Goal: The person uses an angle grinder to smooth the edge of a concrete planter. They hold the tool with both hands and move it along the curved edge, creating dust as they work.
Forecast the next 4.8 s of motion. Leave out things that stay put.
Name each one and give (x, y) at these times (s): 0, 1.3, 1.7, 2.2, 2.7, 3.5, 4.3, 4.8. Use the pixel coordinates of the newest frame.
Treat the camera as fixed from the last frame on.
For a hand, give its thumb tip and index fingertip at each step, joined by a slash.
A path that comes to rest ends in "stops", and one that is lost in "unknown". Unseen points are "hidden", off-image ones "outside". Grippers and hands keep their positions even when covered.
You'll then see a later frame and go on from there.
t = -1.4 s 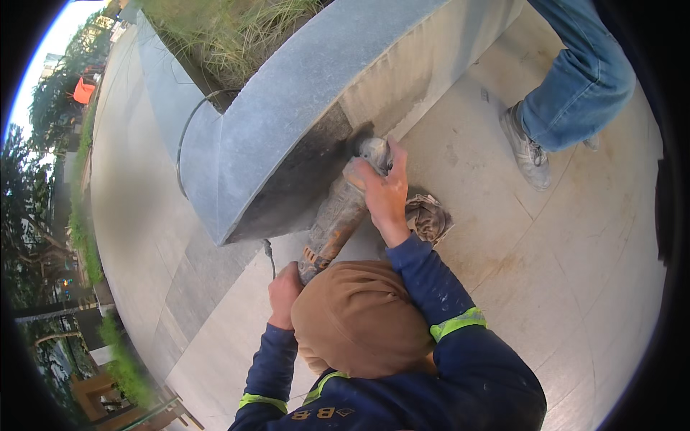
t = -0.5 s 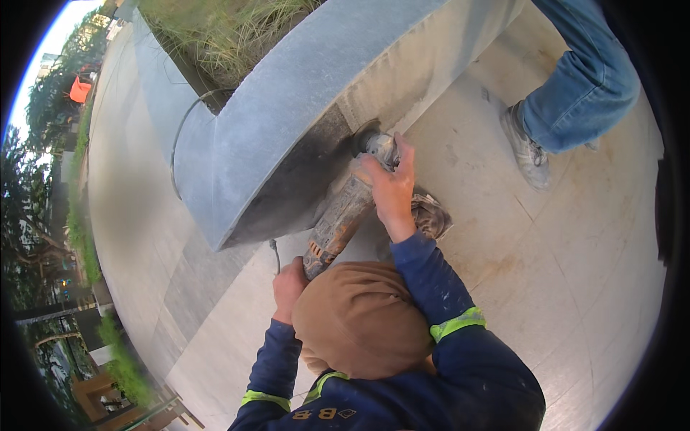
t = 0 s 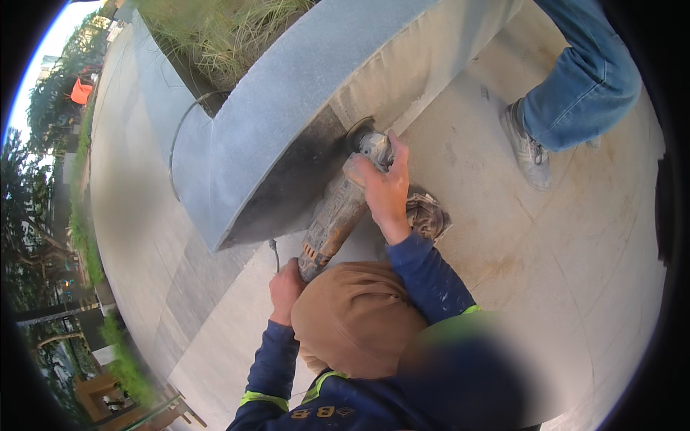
dusty angle grinder: (340, 206) (340, 190) (340, 195) (336, 202) (333, 202) (345, 209) (341, 191) (330, 197)
right hand: (358, 157)/(389, 135) (358, 135)/(394, 105) (359, 141)/(393, 115) (351, 151)/(385, 121) (347, 153)/(382, 120) (364, 155)/(393, 135) (357, 140)/(394, 108) (345, 146)/(386, 115)

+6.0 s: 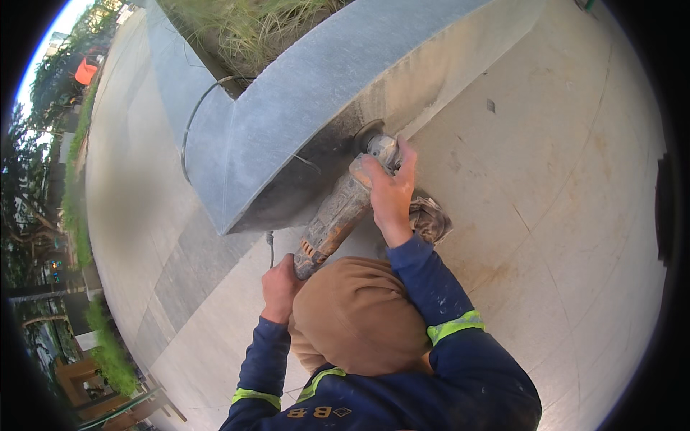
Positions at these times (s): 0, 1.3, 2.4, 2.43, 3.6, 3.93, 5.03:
right hand: (366, 156)/(397, 137) (356, 156)/(389, 129) (360, 160)/(392, 137) (361, 162)/(392, 141) (355, 155)/(395, 124) (356, 155)/(397, 123) (361, 160)/(400, 129)

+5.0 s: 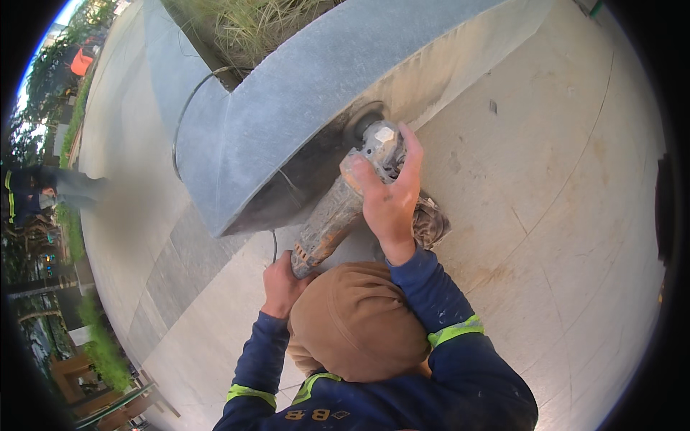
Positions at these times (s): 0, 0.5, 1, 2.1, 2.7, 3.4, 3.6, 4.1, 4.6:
dusty angle grinder: (342, 201) (345, 193) (356, 184) (355, 192) (384, 219) (316, 182) (323, 196) (327, 188) (325, 189)
left hand: (310, 269)/(297, 258) (314, 266)/(301, 256) (316, 260)/(303, 249) (317, 264)/(304, 254) (322, 272)/(313, 257) (279, 254)/(269, 246) (285, 256)/(275, 249) stops
right hand: (362, 156)/(404, 125) (368, 145)/(409, 113) (381, 134)/(417, 105) (379, 142)/(410, 121) (430, 182)/(461, 167) (344, 140)/(382, 115) (347, 152)/(377, 137) (350, 145)/(380, 129) (348, 149)/(377, 129)

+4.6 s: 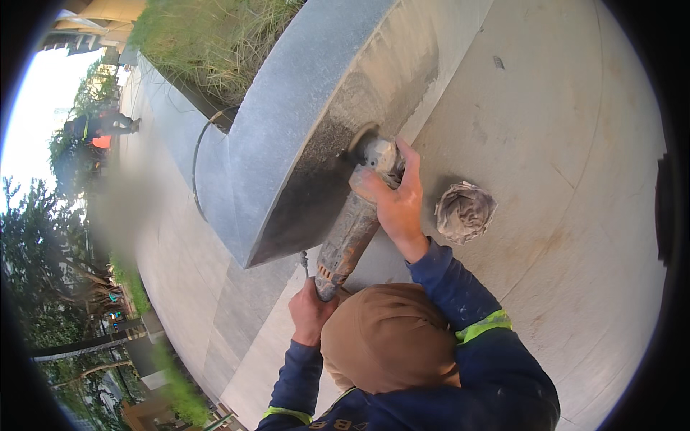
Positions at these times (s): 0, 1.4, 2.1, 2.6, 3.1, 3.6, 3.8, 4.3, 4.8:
dusty angle grinder: (356, 219) (360, 213) (365, 217) (350, 213) (357, 214) (351, 210) (366, 202) (363, 210) (362, 215)
left hand: (334, 293)/(319, 287) (346, 286)/(325, 282) (350, 288)/(328, 285) (337, 289)/(320, 283) (343, 292)/(324, 283) (344, 289)/(326, 283) (347, 283)/(330, 277) (351, 289)/(333, 283) (348, 293)/(330, 288)
right hand: (366, 172)/(396, 140) (372, 160)/(404, 128) (373, 169)/(403, 138) (353, 167)/(386, 124) (358, 163)/(392, 124) (359, 156)/(394, 115) (370, 144)/(408, 110) (366, 155)/(401, 116) (367, 164)/(402, 129)

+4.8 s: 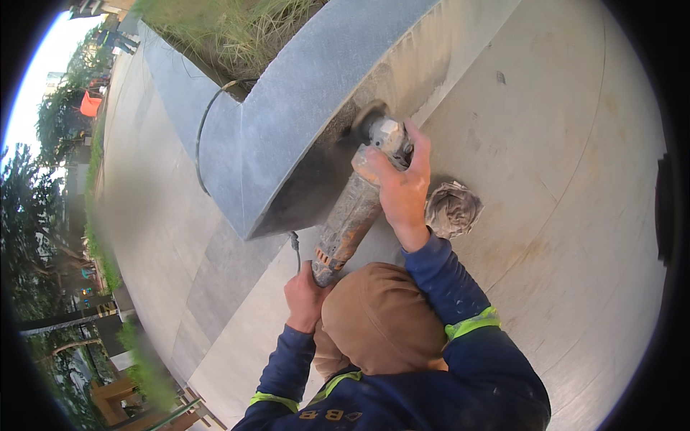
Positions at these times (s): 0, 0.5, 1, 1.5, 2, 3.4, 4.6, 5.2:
right hand: (373, 152)/(408, 124) (360, 152)/(398, 117) (373, 156)/(405, 130) (376, 158)/(408, 132) (374, 160)/(404, 137) (381, 149)/(411, 126) (381, 157)/(408, 138) (365, 161)/(400, 129)

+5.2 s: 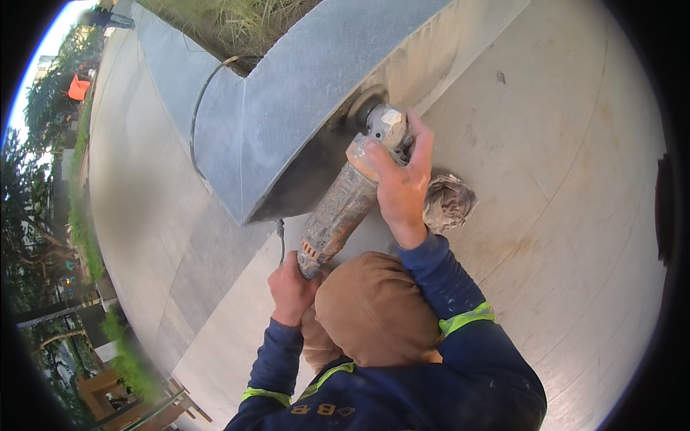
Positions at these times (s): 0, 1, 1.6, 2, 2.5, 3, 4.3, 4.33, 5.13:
dusty angle grinder: (348, 193) (357, 193) (356, 197) (346, 197) (343, 196) (342, 194) (352, 209) (352, 207) (337, 207)
right hand: (372, 145)/(408, 116) (383, 145)/(411, 126) (379, 147)/(406, 128) (369, 147)/(402, 120) (365, 146)/(402, 117) (365, 146)/(402, 114) (369, 158)/(398, 134) (368, 158)/(397, 133) (360, 157)/(396, 125)

